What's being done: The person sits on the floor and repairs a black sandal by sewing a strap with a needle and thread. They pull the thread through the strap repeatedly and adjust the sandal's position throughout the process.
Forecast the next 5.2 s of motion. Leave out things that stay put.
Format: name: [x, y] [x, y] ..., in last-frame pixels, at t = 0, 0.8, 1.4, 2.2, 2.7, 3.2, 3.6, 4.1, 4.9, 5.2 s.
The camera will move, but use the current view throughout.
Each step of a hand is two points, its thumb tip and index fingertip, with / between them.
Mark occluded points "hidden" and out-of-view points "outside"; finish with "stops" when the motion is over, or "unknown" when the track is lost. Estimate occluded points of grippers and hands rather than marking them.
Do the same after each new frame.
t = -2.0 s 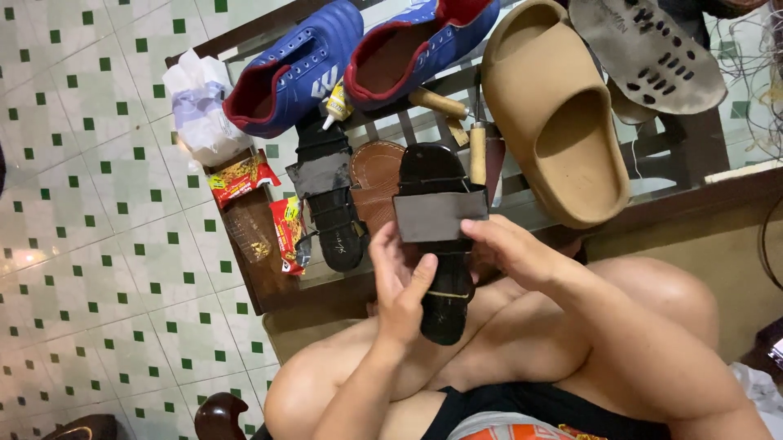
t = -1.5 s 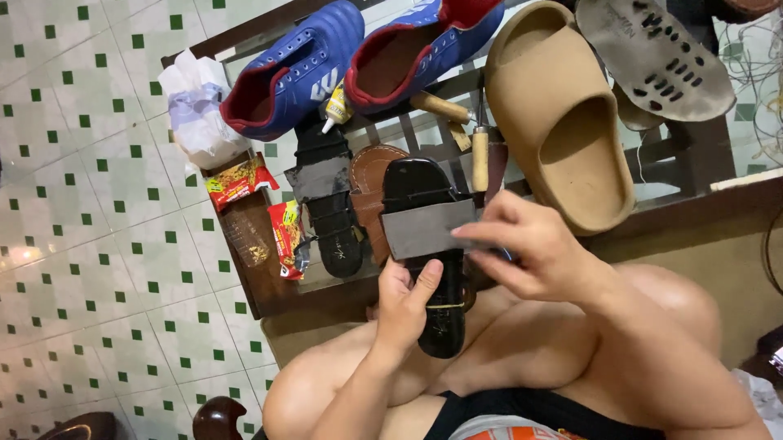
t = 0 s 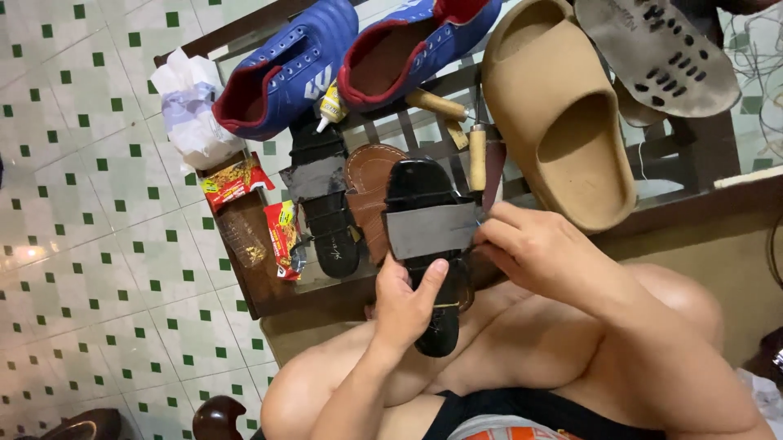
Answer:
black sandal with gray strap: [429, 253] [401, 246] [414, 248] [410, 247] [410, 246] [410, 246] [406, 244] [394, 241] [379, 236] [377, 233]
thin black lace: [475, 241] [451, 248] [467, 240] [475, 244] [507, 250] [535, 257] [549, 259] [559, 250] [563, 244] [565, 237]
left hand: [443, 268]/[428, 240] [420, 256]/[401, 230] [435, 250]/[419, 241] [422, 245]/[408, 239] [427, 257]/[414, 233] [427, 255]/[415, 231] [421, 250]/[412, 225] [410, 250]/[396, 226] [398, 246]/[382, 223] [411, 239]/[384, 215]
right hand: [481, 245]/[493, 244] [463, 243]/[453, 242] [483, 231]/[484, 232] [499, 231]/[502, 246] [568, 253]/[574, 267] [671, 280]/[626, 280] [704, 292]/[638, 295] [718, 278]/[655, 271] [712, 270]/[666, 258] [684, 243]/[662, 244]

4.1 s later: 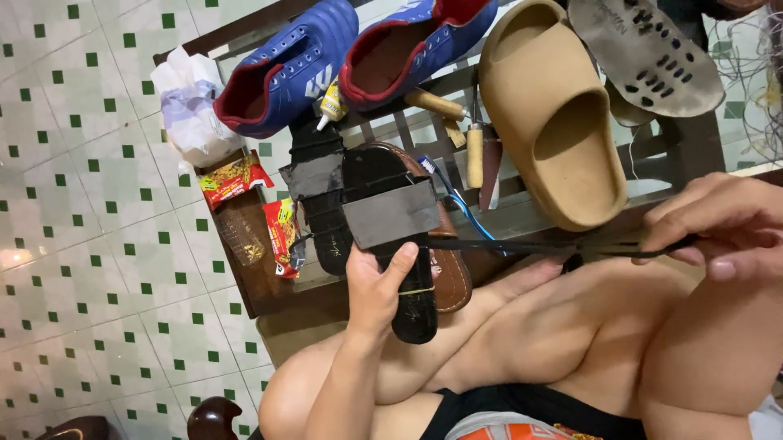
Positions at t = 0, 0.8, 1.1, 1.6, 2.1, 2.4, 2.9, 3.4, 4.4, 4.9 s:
black sandal with gray strap: [394, 242] [380, 237] [378, 234] [341, 228] [376, 223] [420, 203] [437, 185] [440, 181] [453, 170] [457, 161]
thin black lace: [558, 249] [561, 245] [562, 239] [504, 188] [500, 227] stops
left hand: [410, 251]/[397, 227] [398, 247]/[382, 224] [412, 240]/[384, 216] [363, 232]/[344, 223] [395, 238]/[371, 212] [268, 226]/[272, 224] [243, 248]/[243, 236] [247, 250]/[250, 239] [243, 278]/[242, 266] unknown
right hand: [712, 276]/[651, 271] [706, 270]/[661, 260] [678, 245]/[657, 247] [565, 206]/[548, 168] [412, 235]/[402, 211] [447, 214]/[445, 212] [462, 205]/[451, 185] [468, 201]/[456, 181] [479, 191]/[467, 170] [486, 185]/[473, 164]

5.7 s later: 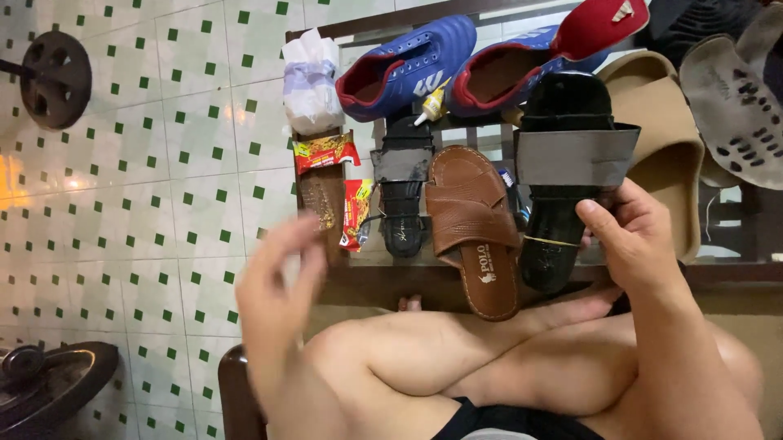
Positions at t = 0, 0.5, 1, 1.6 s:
left hand: [318, 257]/[315, 226] [330, 221]/[321, 210] [331, 220]/[329, 219] [330, 224]/[328, 224]

